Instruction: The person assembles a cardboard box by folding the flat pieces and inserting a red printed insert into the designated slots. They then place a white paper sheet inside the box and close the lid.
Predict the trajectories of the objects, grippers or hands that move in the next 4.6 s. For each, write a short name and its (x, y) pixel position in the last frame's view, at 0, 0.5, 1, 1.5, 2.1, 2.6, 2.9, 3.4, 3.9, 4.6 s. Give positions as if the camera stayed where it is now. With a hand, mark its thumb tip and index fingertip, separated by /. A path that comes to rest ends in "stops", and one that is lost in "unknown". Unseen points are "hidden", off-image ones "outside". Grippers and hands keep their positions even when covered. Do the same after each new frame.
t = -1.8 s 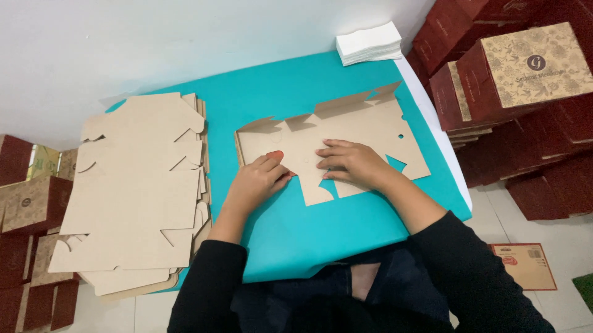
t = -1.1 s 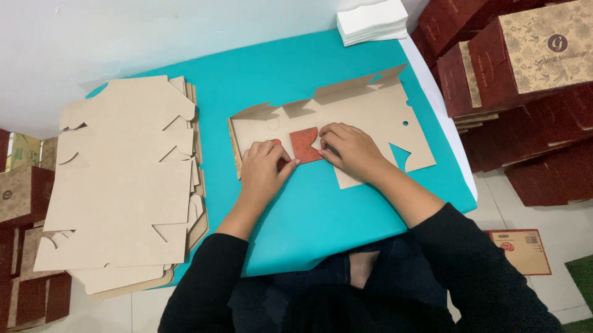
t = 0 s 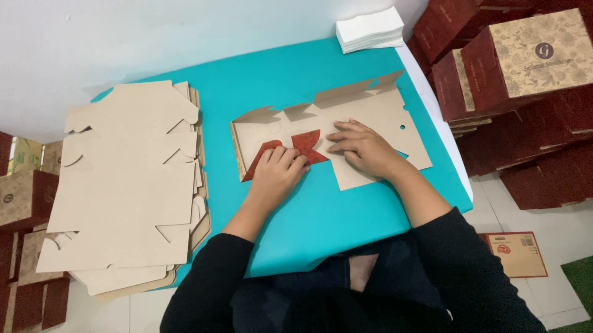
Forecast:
red and tan cardboard box: (329, 128) (327, 129) (321, 132) (318, 128) stops
left hand: (306, 167)/(303, 160) (305, 159)/(299, 158) (295, 159)/(293, 157) (309, 171)/(308, 160) (317, 173)/(317, 161) (316, 173)/(318, 160) (331, 165)/(329, 154) (370, 177)/(368, 154) (382, 187)/(378, 152) (380, 184)/(377, 155)
right hand: (344, 151)/(330, 151) (386, 130)/(370, 122) (378, 160)/(369, 151) (366, 150)/(375, 152) (355, 155)/(348, 148) (374, 162)/(368, 157) (390, 164)/(373, 155) (416, 160)/(404, 153) (405, 149)/(410, 150) (412, 152)/(406, 152)

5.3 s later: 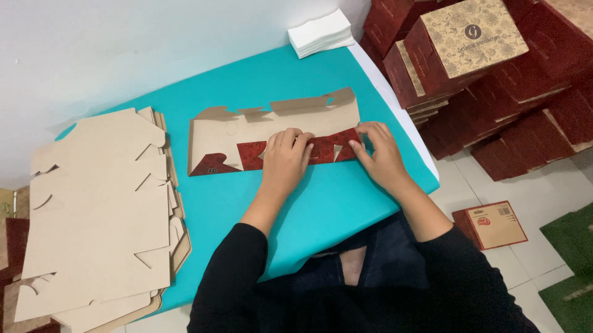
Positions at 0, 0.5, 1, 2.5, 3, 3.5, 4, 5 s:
red and tan cardboard box: (276, 132) (264, 135) (260, 133) (263, 139) (263, 136) (254, 136) (252, 136) (252, 123)
left hand: (310, 145)/(309, 135) (298, 151)/(300, 144) (289, 146)/(302, 135) (294, 148)/(296, 129) (291, 149)/(292, 146) (284, 147)/(284, 143) (241, 175)/(229, 158) (235, 137)/(242, 127)
right hand: (353, 142)/(354, 134) (328, 143)/(323, 139) (316, 138)/(314, 136) (308, 141)/(307, 140) (307, 138)/(303, 138) (293, 143)/(293, 142) (303, 139)/(293, 134) (310, 133)/(297, 133)

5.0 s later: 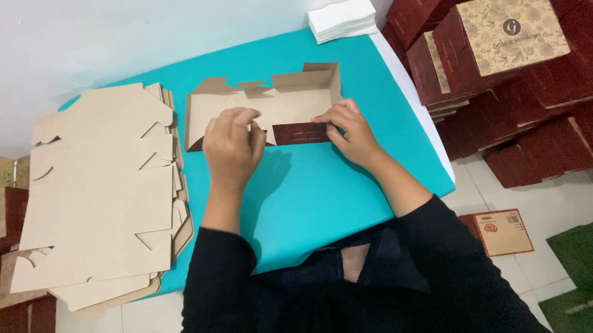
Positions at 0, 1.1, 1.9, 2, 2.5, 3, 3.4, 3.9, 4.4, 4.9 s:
red and tan cardboard box: (269, 109) (274, 100) (284, 98) (285, 97) (276, 103) (281, 103) (277, 107) (259, 99) (251, 105) (255, 106)
left hand: (250, 123)/(259, 112) (262, 130)/(263, 124) (283, 123)/(285, 118) (282, 124)/(283, 121) (280, 128)/(280, 128) (295, 128)/(293, 127) (276, 140)/(280, 141) (241, 128)/(255, 121) (277, 138)/(276, 130) (283, 158)/(270, 139)
right hand: (328, 123)/(315, 123) (327, 122)/(313, 118) (325, 123)/(311, 123) (325, 124)/(309, 123) (321, 126)/(306, 127) (318, 127)/(305, 129) (338, 103)/(316, 94) (306, 129)/(306, 124) (281, 164)/(283, 151) (292, 118)/(289, 110)

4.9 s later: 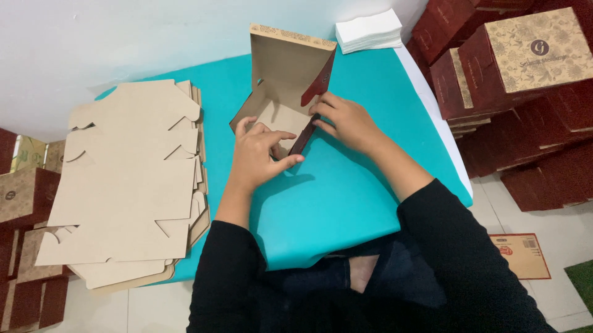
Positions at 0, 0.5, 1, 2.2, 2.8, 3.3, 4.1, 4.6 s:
red and tan cardboard box: (283, 106) (292, 98) (298, 95) (299, 98) (297, 98) (295, 97) (303, 114) (298, 121)
left hand: (305, 157)/(293, 139) (289, 141)/(283, 136) (288, 137)/(279, 132) (284, 134)/(291, 121) (296, 134)/(292, 133) (300, 135)/(291, 132) (266, 117)/(255, 96) (272, 128)/(264, 105)
right hand: (316, 120)/(314, 113) (317, 126)/(316, 123) (320, 122)/(317, 118) (320, 124)/(306, 117) (319, 126)/(306, 124) (309, 129)/(301, 129) (340, 104)/(335, 111) (383, 34)/(383, 31)

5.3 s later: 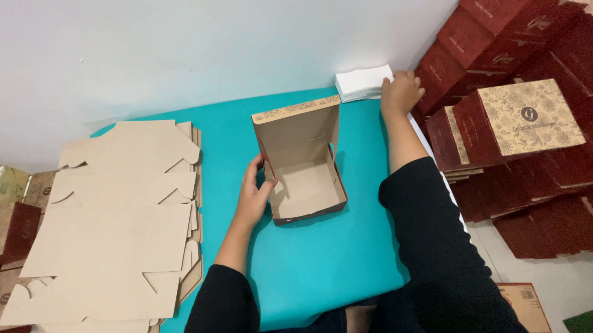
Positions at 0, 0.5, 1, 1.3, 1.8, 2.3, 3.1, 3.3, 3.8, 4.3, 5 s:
white paper sheet: (363, 79) (363, 79) (363, 79) (363, 79) (365, 80) (368, 77) (311, 158) (291, 197) (291, 203) (306, 207) (306, 207)
left hand: (273, 180)/(266, 152) (274, 179)/(265, 152) (274, 178)/(264, 152) (273, 179)/(264, 152) (272, 179)/(262, 151) (273, 178)/(264, 150) (271, 171)/(264, 152) (270, 173)/(262, 153) (269, 174)/(265, 156) (282, 175)/(261, 138) (270, 177)/(260, 143)
right hand: (387, 82)/(394, 78) (388, 81)/(395, 80) (390, 82)/(395, 80) (393, 81)/(396, 81) (396, 80)/(395, 82) (401, 71)/(402, 73) (331, 167)/(324, 160) (312, 194)/(318, 196) (308, 192)/(321, 195) (337, 137)/(348, 106) (335, 153)/(334, 127)

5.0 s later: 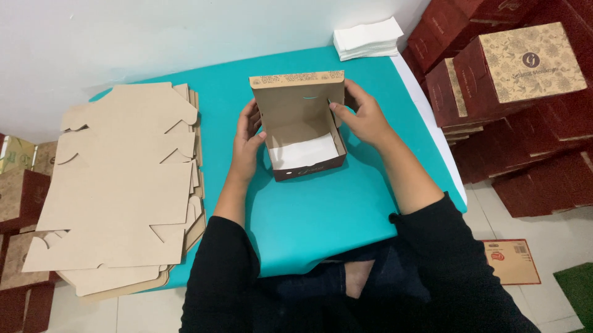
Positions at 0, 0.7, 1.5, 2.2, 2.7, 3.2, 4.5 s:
left hand: (267, 131)/(255, 98) (261, 141)/(256, 103) (262, 147)/(251, 108) (261, 128)/(251, 133) (250, 126)/(247, 134) (245, 124)/(245, 135) (242, 124)/(246, 135)
right hand: (330, 105)/(329, 79) (339, 116)/(331, 91) (338, 123)/(322, 97) stops

